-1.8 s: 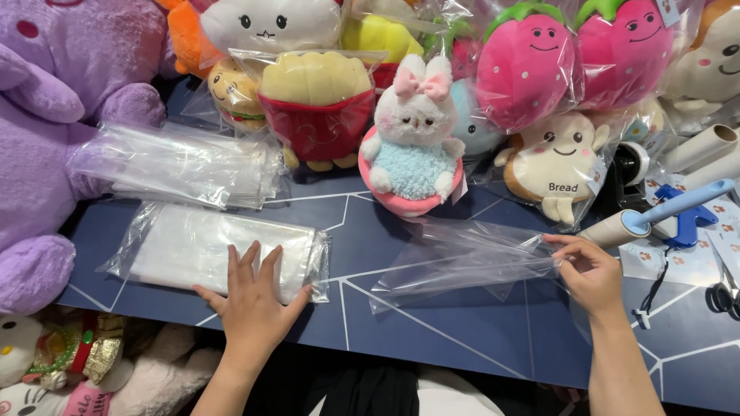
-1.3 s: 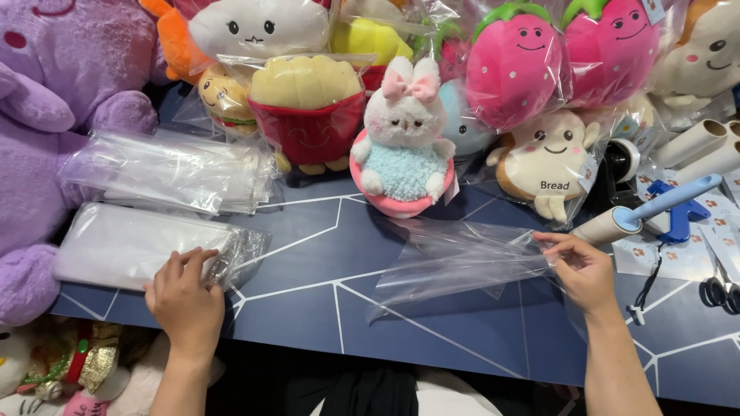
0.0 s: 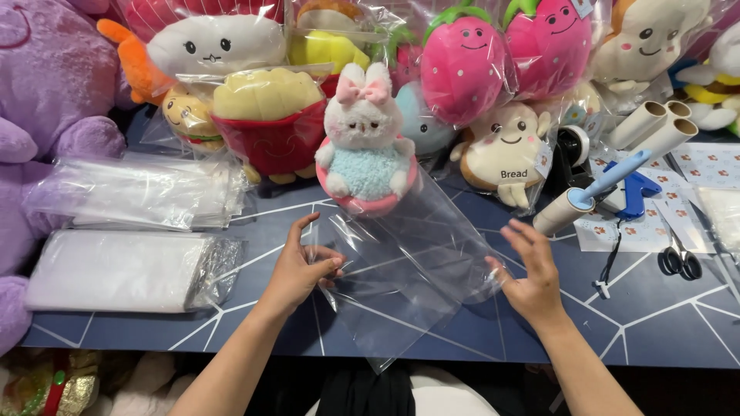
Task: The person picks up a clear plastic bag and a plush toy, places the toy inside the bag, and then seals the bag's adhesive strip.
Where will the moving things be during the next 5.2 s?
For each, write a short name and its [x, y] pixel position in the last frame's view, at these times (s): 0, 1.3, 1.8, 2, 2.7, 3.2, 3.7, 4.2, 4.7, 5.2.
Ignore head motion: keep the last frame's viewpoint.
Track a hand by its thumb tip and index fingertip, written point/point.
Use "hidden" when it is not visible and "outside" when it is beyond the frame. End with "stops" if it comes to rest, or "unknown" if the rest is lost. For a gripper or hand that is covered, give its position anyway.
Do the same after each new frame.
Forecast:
clear plastic bag: [405, 268] [403, 292] [379, 276] [379, 280] [383, 280] [385, 280] [387, 285] [393, 288] [396, 290] [393, 274]
left hand: [340, 263]/[318, 215] [412, 297]/[410, 247] [333, 190]/[333, 169] [333, 204]/[319, 155] [335, 192]/[334, 165] [357, 209]/[348, 184] [342, 208]/[346, 228] [357, 243]/[368, 261] [340, 221]/[366, 226] [341, 248]/[359, 248]
right hand: [490, 257]/[505, 226] [479, 147]/[474, 179] [464, 156]/[456, 156] [461, 172]/[459, 141] [452, 176]/[450, 172] [451, 205]/[452, 145] [447, 212]/[443, 210] [456, 230]/[461, 242] [456, 238]/[462, 257] [427, 206]/[415, 228]

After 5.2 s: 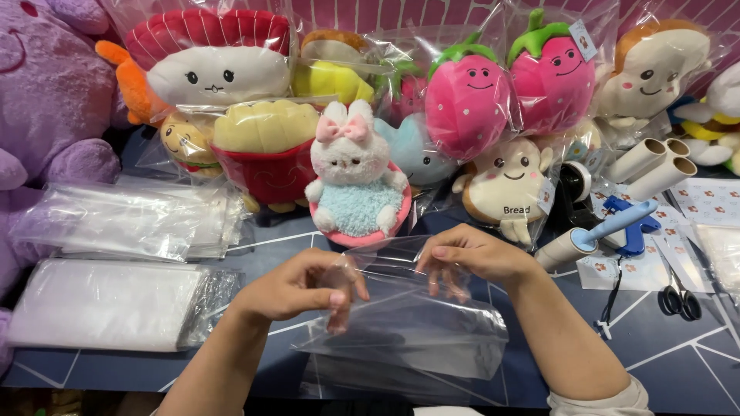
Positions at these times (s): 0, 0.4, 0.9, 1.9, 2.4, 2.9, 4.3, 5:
clear plastic bag: [399, 326] [378, 315] [377, 317] [373, 326] [376, 321] [377, 312] [388, 290] [403, 280]
white bunny plush in pink pot: [356, 179] [356, 179] [353, 178] [379, 200] [379, 204] [366, 202] [369, 198] [386, 187]
left hand: [346, 303]/[364, 300] [350, 279]/[344, 261] [348, 257]/[338, 243] [327, 261]/[326, 253] [337, 236]/[324, 203] [315, 224]/[314, 197] [328, 228]/[327, 194] [340, 214]/[343, 221]
right hand: [433, 251]/[420, 272] [407, 202]/[424, 153] [388, 202]/[386, 179] [423, 215]/[412, 215] [419, 219]/[408, 226] [431, 204]/[414, 210] [432, 204]/[437, 197] [434, 192]/[422, 187]

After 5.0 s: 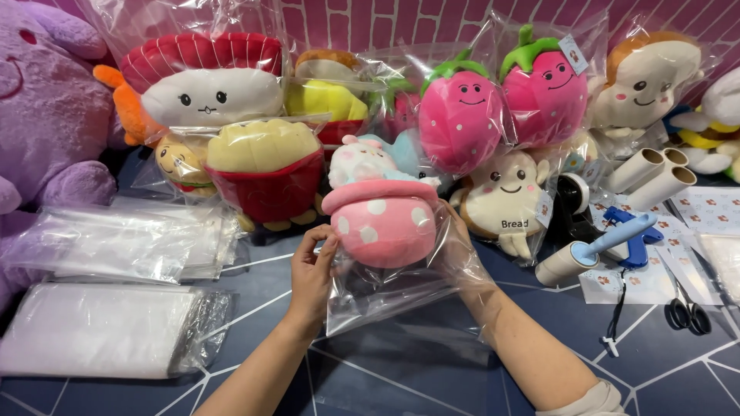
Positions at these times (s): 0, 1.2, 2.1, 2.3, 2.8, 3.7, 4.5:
clear plastic bag: [399, 300] [399, 293] [405, 299] [404, 306] [404, 312] [408, 325] [413, 328]
white bunny plush in pink pot: [379, 206] [387, 192] [392, 211] [391, 215] [387, 235] [384, 246] [391, 252]
left hand: [334, 234]/[336, 241] [340, 213]/[339, 207] [337, 223]/[345, 218] [350, 223]/[345, 215] [343, 213]/[349, 220] [346, 244]/[344, 257] [341, 272]/[342, 272]
right hand: [429, 209]/[417, 204] [439, 205]/[423, 199] [446, 201]/[425, 213] [441, 202]/[428, 196] [435, 216]/[432, 220] [423, 239]/[431, 243] [444, 240]/[446, 251]

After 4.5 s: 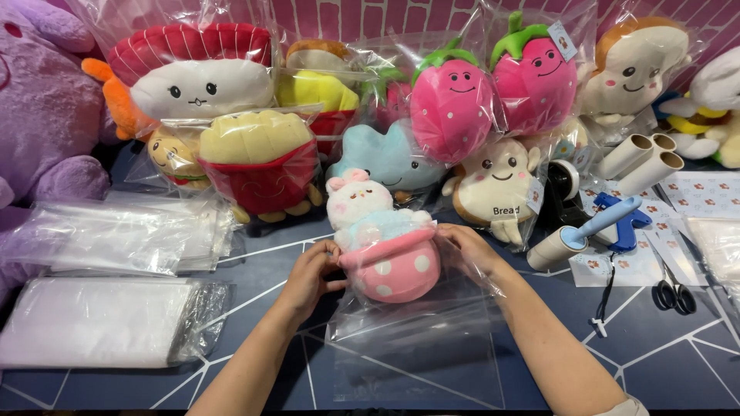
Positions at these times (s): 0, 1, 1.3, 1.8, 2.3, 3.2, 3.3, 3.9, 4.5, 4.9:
clear plastic bag: [407, 314] [392, 315] [395, 306] [385, 311] [409, 311] [380, 325] [377, 324] [374, 323] [378, 335] [379, 333]
white bunny plush in pink pot: [384, 240] [376, 233] [383, 234] [384, 245] [402, 242] [382, 253] [381, 249] [380, 256] [383, 269] [385, 299]
left hand: [336, 261]/[337, 261] [323, 245]/[332, 242] [333, 234]/[350, 213] [326, 234]/[361, 220] [332, 216]/[353, 207] [322, 215]/[326, 230] [321, 216]/[326, 232] [337, 246]/[332, 241] [334, 259]/[326, 265] [328, 242]/[326, 246]
right hand: [436, 228]/[438, 238] [441, 239]/[445, 244] [454, 230]/[444, 237] [473, 286]/[467, 283] [466, 232]/[449, 212] [453, 242]/[461, 246] [444, 246]/[452, 249] [441, 273]/[438, 264] [436, 271]/[437, 272] [447, 254]/[444, 260]

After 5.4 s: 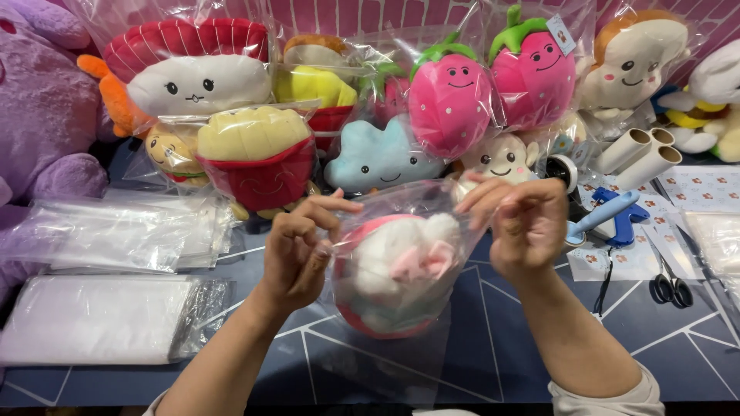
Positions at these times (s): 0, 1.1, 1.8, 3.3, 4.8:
clear plastic bag: [395, 272] [378, 235] [391, 220] [377, 195] [389, 185]
white bunny plush in pink pot: [393, 274] [364, 276] [397, 243] [379, 242] [387, 259]
left hand: [327, 243]/[315, 247] [369, 194]/[373, 161] [365, 236]/[362, 206] [294, 167]/[311, 118] [245, 92]/[190, 65]
right hand: [515, 205]/[509, 200] [415, 225]/[407, 222] [455, 205]/[452, 183] [464, 159]/[458, 113] [555, 89]/[545, 88]

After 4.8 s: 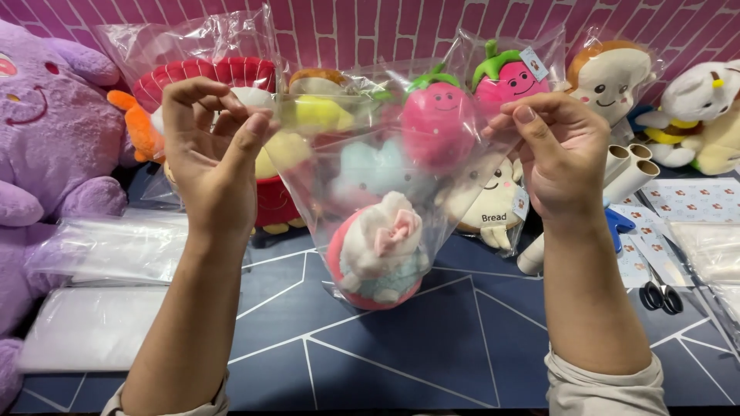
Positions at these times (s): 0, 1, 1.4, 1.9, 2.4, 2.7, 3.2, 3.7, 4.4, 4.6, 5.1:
clear plastic bag: [379, 191] [377, 190] [374, 191] [372, 191] [371, 191] [371, 192] [375, 213] [376, 211] [374, 218] stops
left hand: [261, 116]/[220, 96] [281, 121]/[272, 80] [264, 116]/[248, 61] [265, 121]/[238, 94] [259, 132]/[277, 117] [248, 148]/[275, 114] [284, 153]/[286, 139] [274, 138]/[286, 119] [270, 163]/[263, 113] [288, 166]/[267, 109] [289, 182]/[302, 137]
right hand: [515, 109]/[508, 109] [505, 122]/[506, 121] [524, 117]/[552, 89] [514, 121]/[508, 119] [510, 115]/[517, 110] [491, 144]/[500, 119] [487, 156]/[491, 141] [500, 131]/[516, 116] [465, 170]/[468, 156] [468, 166]/[470, 155] [477, 161]/[478, 145]

